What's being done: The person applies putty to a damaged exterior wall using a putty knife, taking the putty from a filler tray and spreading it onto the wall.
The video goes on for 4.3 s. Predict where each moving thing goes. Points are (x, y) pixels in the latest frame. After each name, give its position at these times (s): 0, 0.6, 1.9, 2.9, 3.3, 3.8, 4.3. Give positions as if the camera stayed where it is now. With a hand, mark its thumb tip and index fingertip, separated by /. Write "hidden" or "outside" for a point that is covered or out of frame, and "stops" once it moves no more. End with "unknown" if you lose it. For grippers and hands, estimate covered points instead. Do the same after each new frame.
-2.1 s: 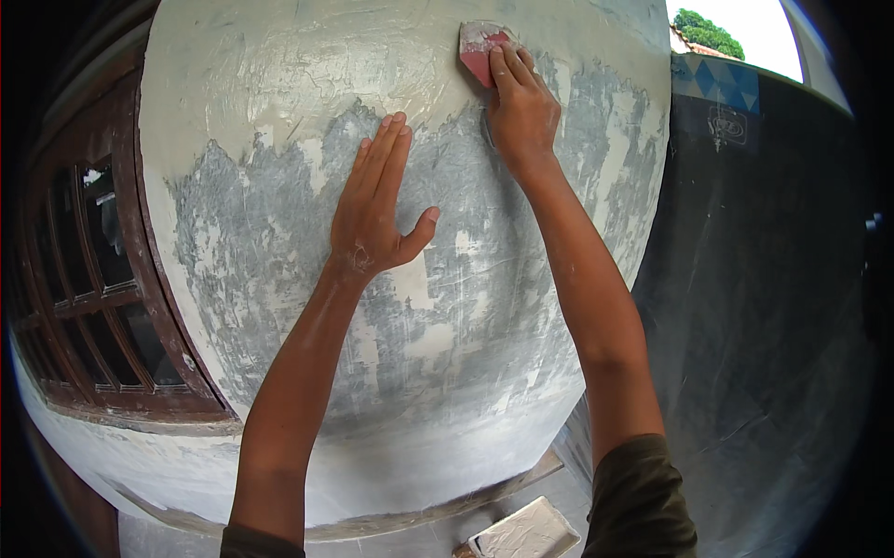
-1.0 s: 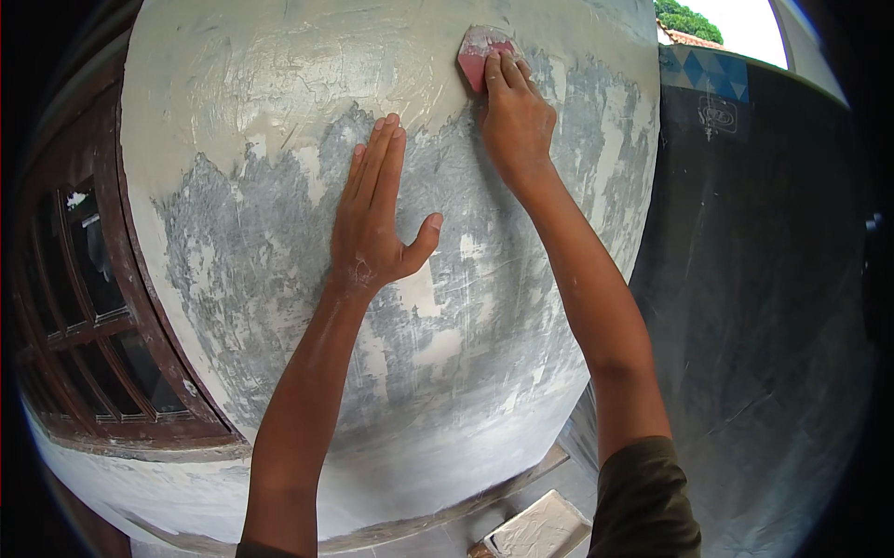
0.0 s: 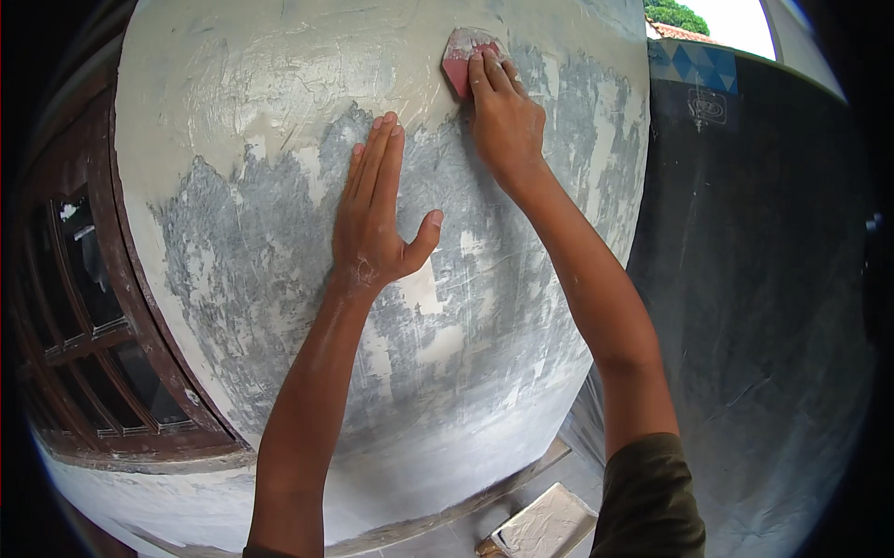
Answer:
red plastic putty knife: (468, 60) (506, 31) (461, 113) (475, 83) (474, 47) (442, 163) (474, 85)
right hand: (481, 94)/(479, 55) (509, 67)/(505, 37) (476, 148)/(468, 106) (483, 122)/(480, 86) (482, 96)/(477, 56) (463, 195)/(454, 152) (486, 124)/(479, 88)

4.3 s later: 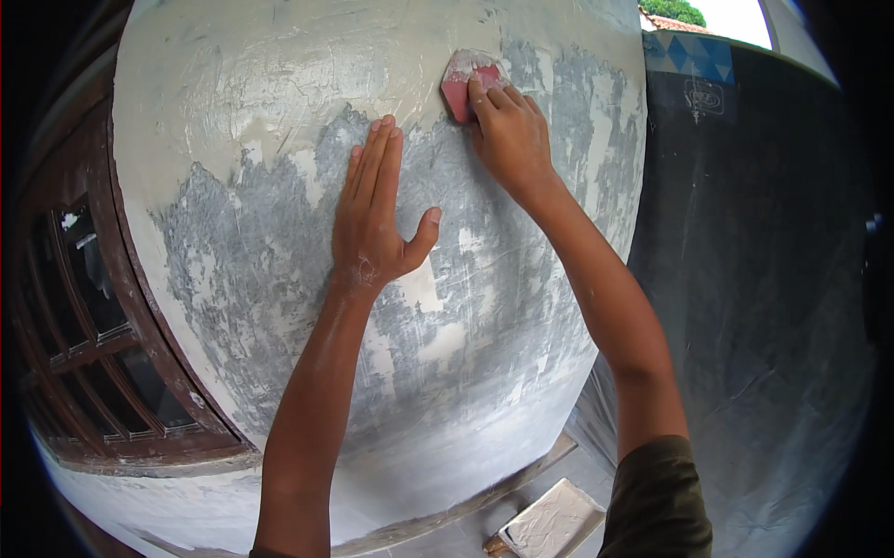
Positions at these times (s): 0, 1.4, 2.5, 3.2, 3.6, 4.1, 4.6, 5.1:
red plastic putty knife: (468, 82) (460, 147) (476, 78) (468, 78) (459, 65) (448, 118) (456, 75) (431, 208)
right hand: (481, 121)/(473, 86) (475, 187)/(464, 141) (485, 115)/(481, 75) (479, 117)/(472, 78) (468, 118)/(464, 71) (462, 155)/(457, 113) (464, 122)/(456, 78) (444, 243)/(433, 197)

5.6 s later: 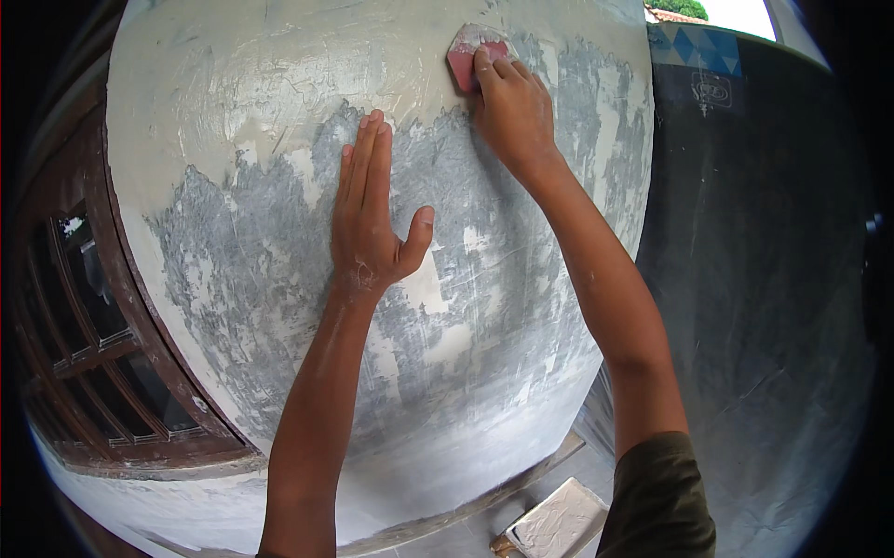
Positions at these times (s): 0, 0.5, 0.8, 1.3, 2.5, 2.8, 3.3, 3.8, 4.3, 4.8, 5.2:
red plastic putty knife: (474, 57) (456, 103) (459, 73) (478, 52) (482, 64) (413, 166) (473, 64) (365, 196) (469, 77) (401, 166) (428, 106)
right hand: (483, 91)/(480, 56) (470, 151)/(457, 99) (470, 113)/(463, 72) (484, 97)/(478, 55) (481, 113)/(480, 70) (417, 210)/(416, 168) (470, 97)/(471, 89) (376, 233)/(377, 180) (476, 112)/(469, 79) (418, 210)/(399, 159) (428, 153)/(422, 112)

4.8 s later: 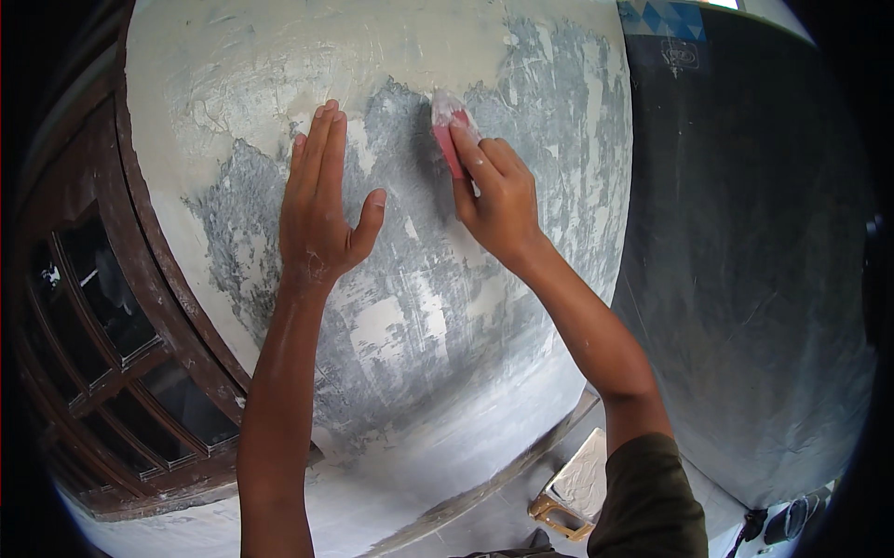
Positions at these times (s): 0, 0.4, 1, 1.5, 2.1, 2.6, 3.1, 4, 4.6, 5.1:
red plastic putty knife: (450, 131) (462, 81) (518, 259) (581, 333) (585, 456) (558, 501) (554, 517) (591, 500) (572, 480) (565, 493)
left hand: (370, 187)/(338, 115) (374, 183)/(341, 115) (401, 214)/(370, 146) (506, 347)/(490, 308) (547, 440)/(538, 420) (541, 496)/(531, 484) (539, 508)/(531, 495) (545, 513)/(535, 501) unknown
right hand: (465, 170)/(452, 124) (462, 122)/(458, 86) (522, 273)/(514, 267) (587, 342)/(579, 337) (585, 460)/(585, 463) (560, 509)/(559, 505) (558, 523)/(558, 523) (595, 503)/(599, 497) (574, 482)/(580, 482) (564, 493)/(568, 493)

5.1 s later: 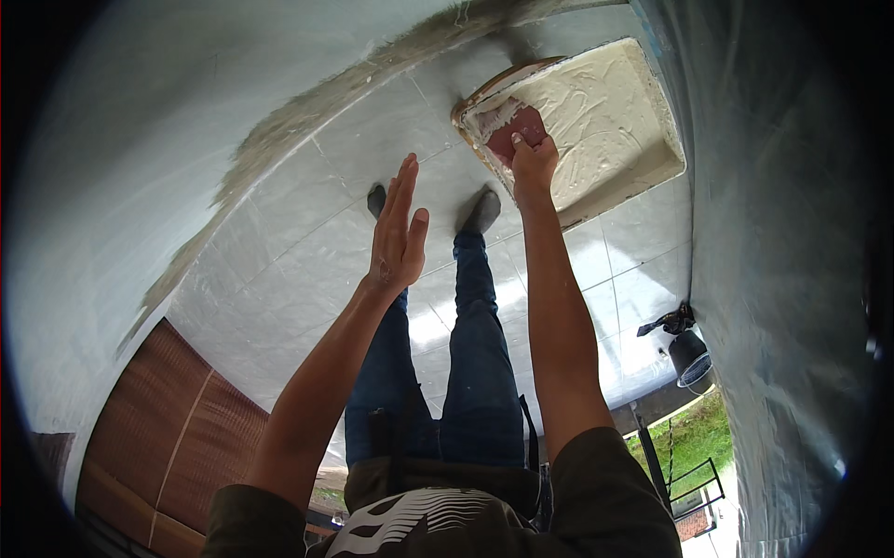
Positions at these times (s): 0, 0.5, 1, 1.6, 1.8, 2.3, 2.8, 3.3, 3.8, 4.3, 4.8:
red plastic putty knife: (513, 131) (534, 115) (613, 95) (776, 106) hidden hidden hidden hidden hidden hidden hidden
right hand: (510, 132)/(518, 131) (534, 118)/(542, 115) (612, 100)/(625, 97) (779, 136)/(783, 113) unknown

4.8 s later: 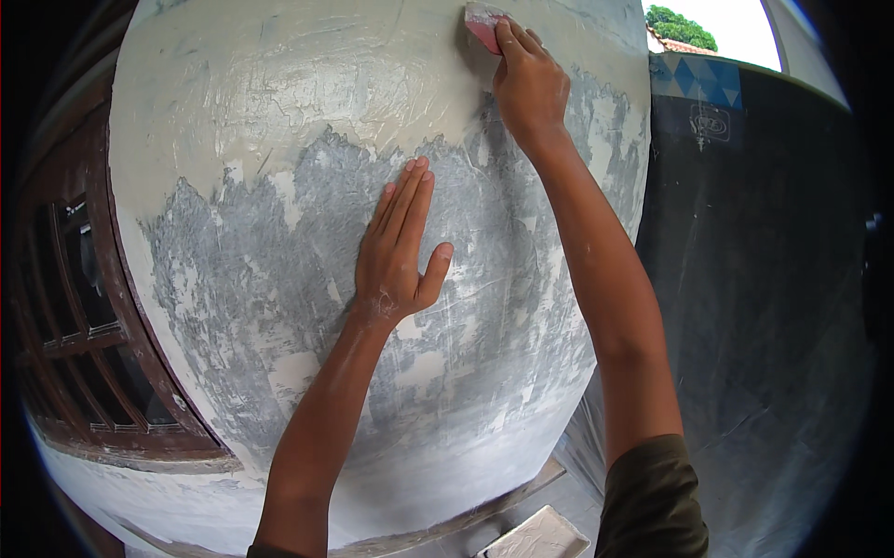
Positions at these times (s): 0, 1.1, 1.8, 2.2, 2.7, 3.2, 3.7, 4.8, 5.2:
red plastic putty knife: (486, 28) (491, 91) (486, 129) (501, 99) (487, 156) (473, 218) (493, 52) (482, 143) (465, 61)
right hand: (510, 53)/(501, 22) (504, 125)/(503, 86) (501, 166)/(498, 125) (508, 145)/(505, 107) (498, 199)/(493, 158) (484, 252)/(478, 215) (505, 84)/(496, 50) (494, 186)/(485, 141) (481, 89)/(469, 52)

